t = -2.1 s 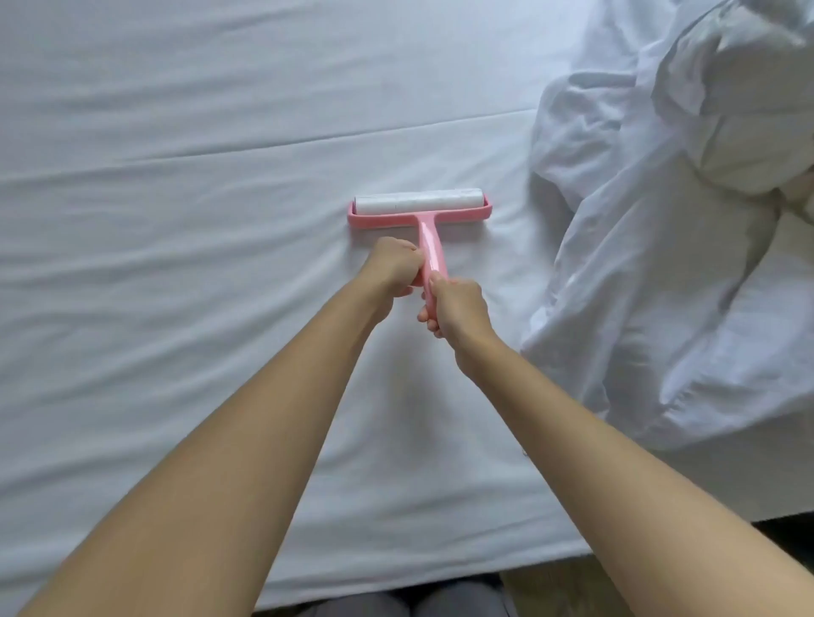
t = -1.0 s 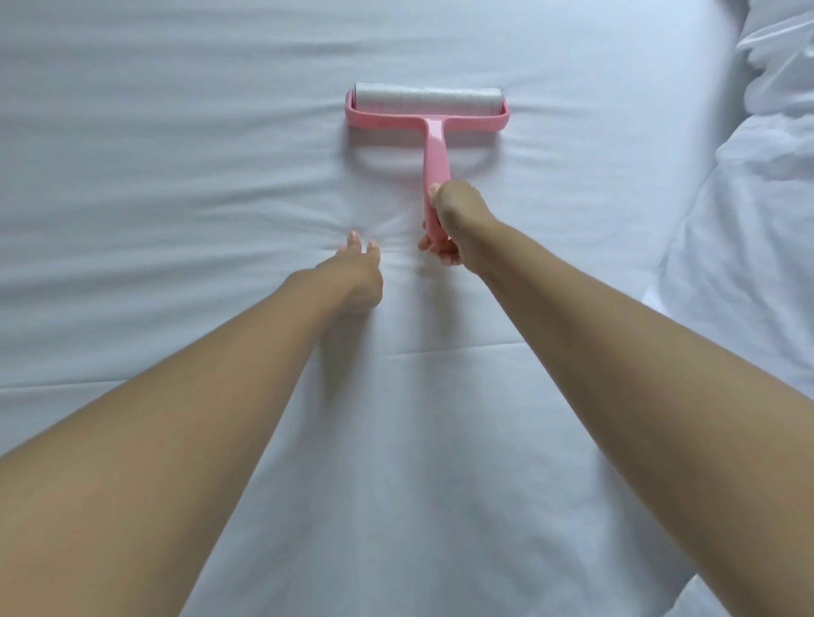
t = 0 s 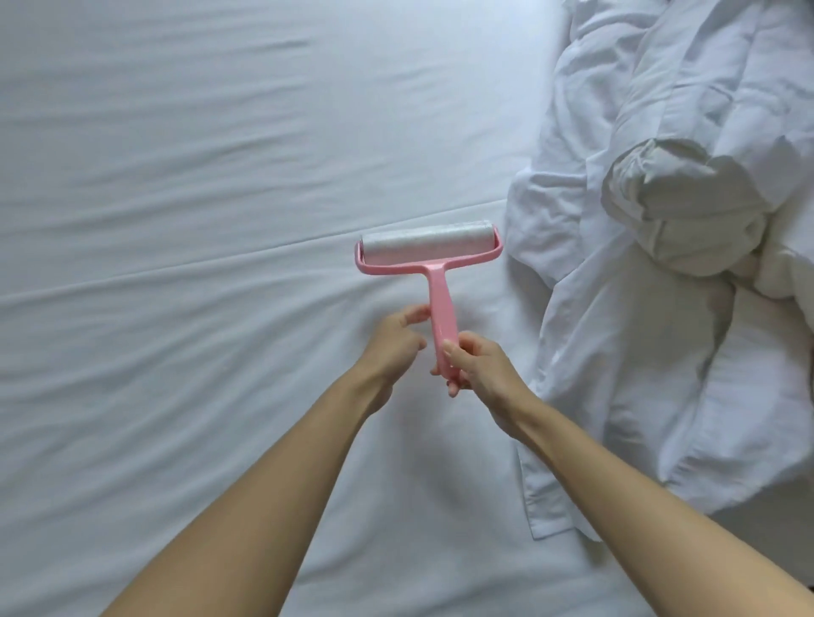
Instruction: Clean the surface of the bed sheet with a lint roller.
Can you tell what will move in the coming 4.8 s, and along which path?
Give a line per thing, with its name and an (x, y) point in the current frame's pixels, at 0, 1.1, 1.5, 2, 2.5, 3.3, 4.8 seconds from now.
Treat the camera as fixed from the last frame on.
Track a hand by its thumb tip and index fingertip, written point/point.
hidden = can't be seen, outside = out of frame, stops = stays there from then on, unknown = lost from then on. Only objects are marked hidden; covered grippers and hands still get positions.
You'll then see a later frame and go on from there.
pink lint roller: (434, 267) (423, 111) (424, 117) (468, 60) (475, 145) (474, 147) (286, 174)
left hand: (411, 349)/(438, 311) (413, 214)/(400, 183) (417, 211)/(409, 179) (428, 210)/(416, 188) (420, 226)/(417, 185) (397, 250)/(415, 212) (289, 273)/(244, 234)
right hand: (444, 339)/(436, 353) (431, 159)/(426, 164) (428, 169)/(422, 178) (466, 103)/(464, 107) (465, 203)/(460, 216) (463, 203)/(458, 218) (309, 223)/(307, 245)

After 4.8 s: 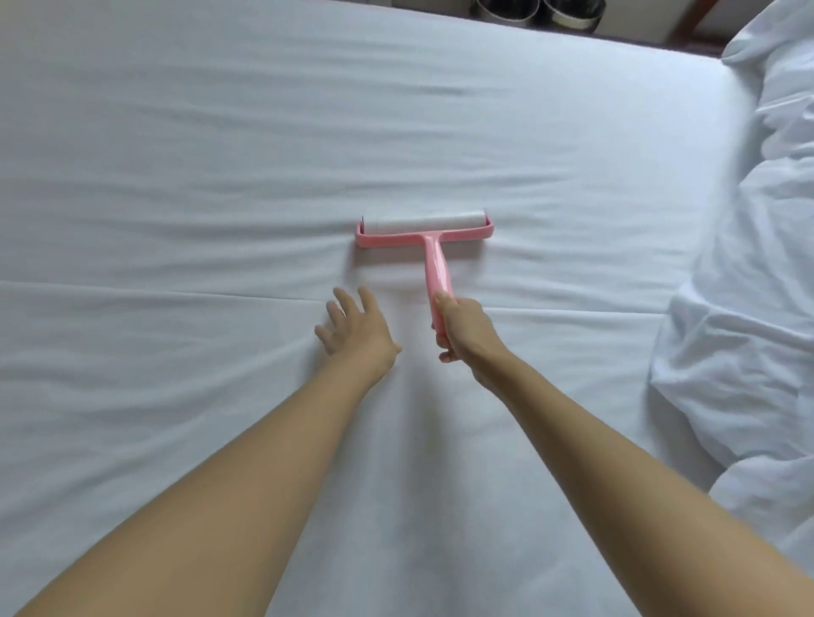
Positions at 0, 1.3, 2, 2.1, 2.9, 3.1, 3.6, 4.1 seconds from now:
pink lint roller: (430, 238) (429, 334) (423, 308) (421, 290) (435, 505) (436, 574) outside outside
left hand: (394, 340)/(356, 283) (427, 364)/(430, 368) (427, 339)/(429, 341) (426, 321)/(428, 325) (442, 553)/(440, 560) outside outside outside
right hand: (439, 297)/(429, 320) (429, 408)/(436, 450) (423, 375)/(424, 415) (421, 354)/(420, 389) (437, 605)/outside outside outside outside

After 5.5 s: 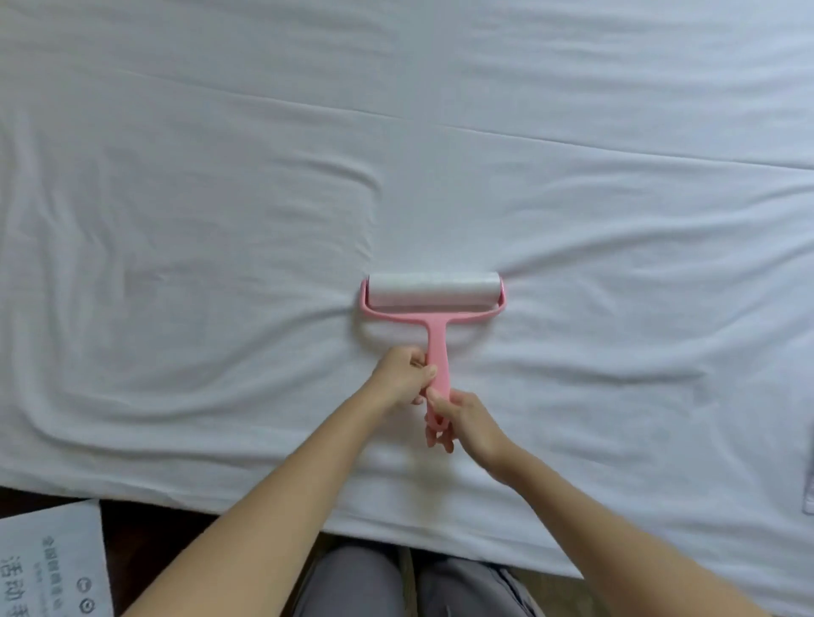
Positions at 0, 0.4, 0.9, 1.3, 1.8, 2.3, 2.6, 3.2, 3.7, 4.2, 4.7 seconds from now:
pink lint roller: (436, 319) (434, 331) (433, 253) (434, 343) (352, 165) (344, 209) (354, 302) (371, 460) (418, 485) (500, 287) (507, 192)
left hand: (430, 368)/(436, 375) (426, 377)/(426, 384) (425, 298)/(432, 309) (421, 393)/(429, 398) (348, 212)/(357, 223) (340, 257)/(352, 256) (348, 352)/(355, 356) (368, 513)/(381, 508) (415, 540)/(425, 536) (478, 336)/(487, 340) (487, 239)/(498, 241)
right hand: (424, 390)/(432, 423) (428, 400)/(422, 424) (429, 321)/(420, 346) (424, 424)/(412, 449) (354, 237)/(339, 260) (348, 275)/(341, 292) (353, 364)/(346, 385) (378, 533)/(371, 567) (425, 574)/outside (491, 359)/(469, 374) (496, 255)/(477, 270)

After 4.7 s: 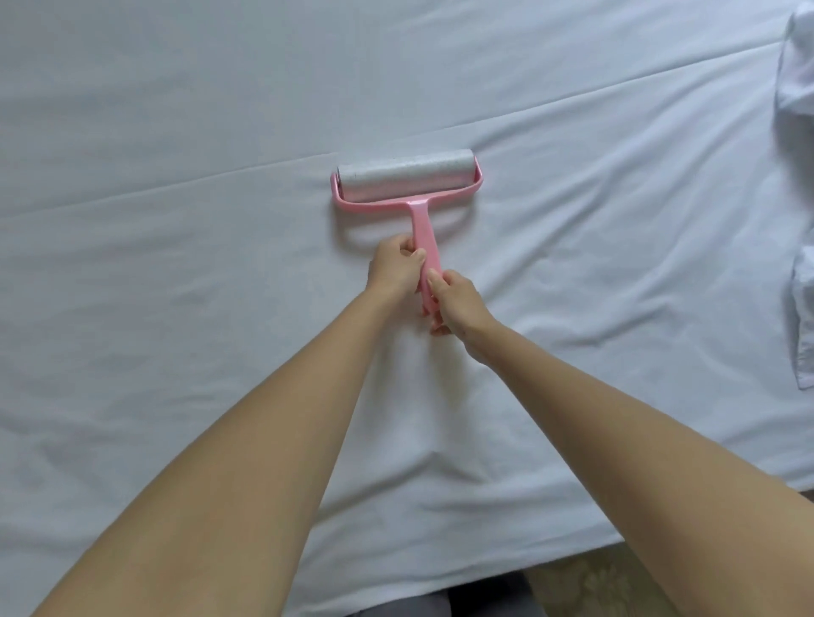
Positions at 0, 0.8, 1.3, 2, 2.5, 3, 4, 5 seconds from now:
pink lint roller: (417, 202) (500, 496) (575, 598) (530, 264) (480, 254) (430, 137) outside (362, 2)
left hand: (417, 255)/(428, 257) (508, 548)/(525, 559) outside (522, 323)/(528, 319) (495, 303)/(504, 312) (441, 183)/(448, 194) (365, 116)/(294, 27) (366, 133)/(341, 91)
right hand: (432, 269)/(420, 290) (518, 559)/(520, 600) outside (543, 371)/(542, 387) (512, 329)/(504, 340) (461, 202)/(457, 220) outside/(342, 7) (397, 77)/(397, 109)

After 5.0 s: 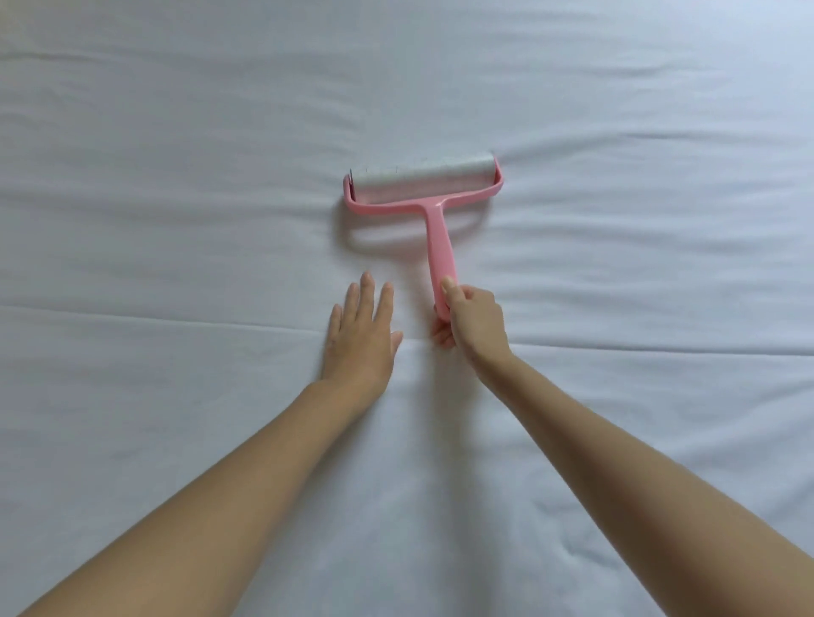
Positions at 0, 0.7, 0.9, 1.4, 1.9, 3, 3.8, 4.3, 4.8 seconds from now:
pink lint roller: (431, 206) (482, 372) (578, 382) (659, 398) (638, 167) (611, 81) (643, 487) outside (238, 545)
left hand: (396, 324)/(384, 272) (408, 485)/(406, 410) (439, 488)/(433, 407) (565, 444)/(551, 380) (564, 277)/(557, 211) (538, 182)/(530, 172) (629, 558)/(641, 572) outside (239, 597)/outside
right hand: (447, 280)/(436, 315) (487, 480)/(486, 493) (557, 508)/(555, 523) (643, 500)/(628, 495) (628, 245)/(627, 256) (601, 167)/(592, 176) outside/(628, 593) outside outside

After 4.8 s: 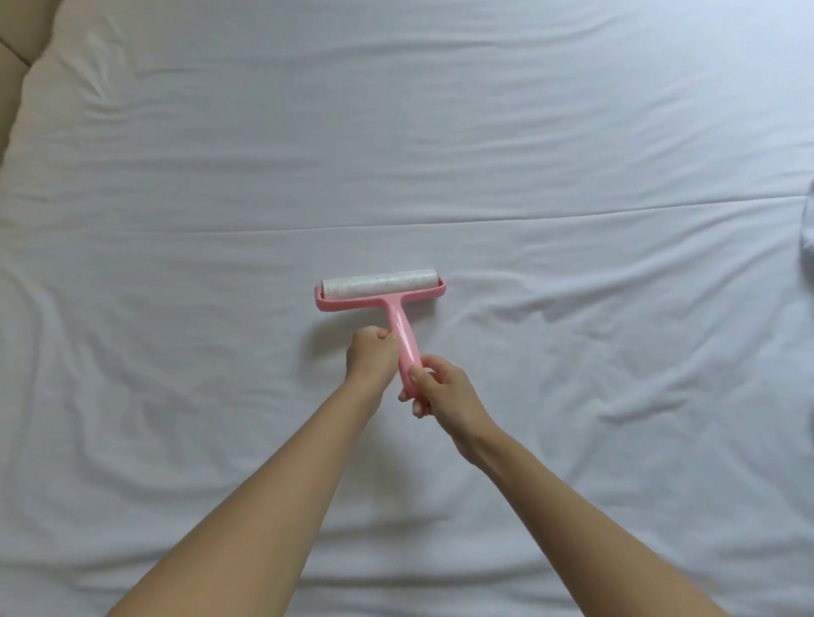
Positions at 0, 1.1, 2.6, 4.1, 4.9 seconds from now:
pink lint roller: (390, 299) (361, 126) (405, 329) (448, 299) (410, 338)
left hand: (390, 337)/(405, 346) (360, 156)/(359, 170) (409, 369)/(416, 375) (450, 343)/(451, 345) (412, 396)/(417, 397)
right hand: (413, 365)/(396, 369) (364, 185)/(359, 189) (424, 395)/(414, 419) (453, 359)/(451, 374) (418, 411)/(404, 430)

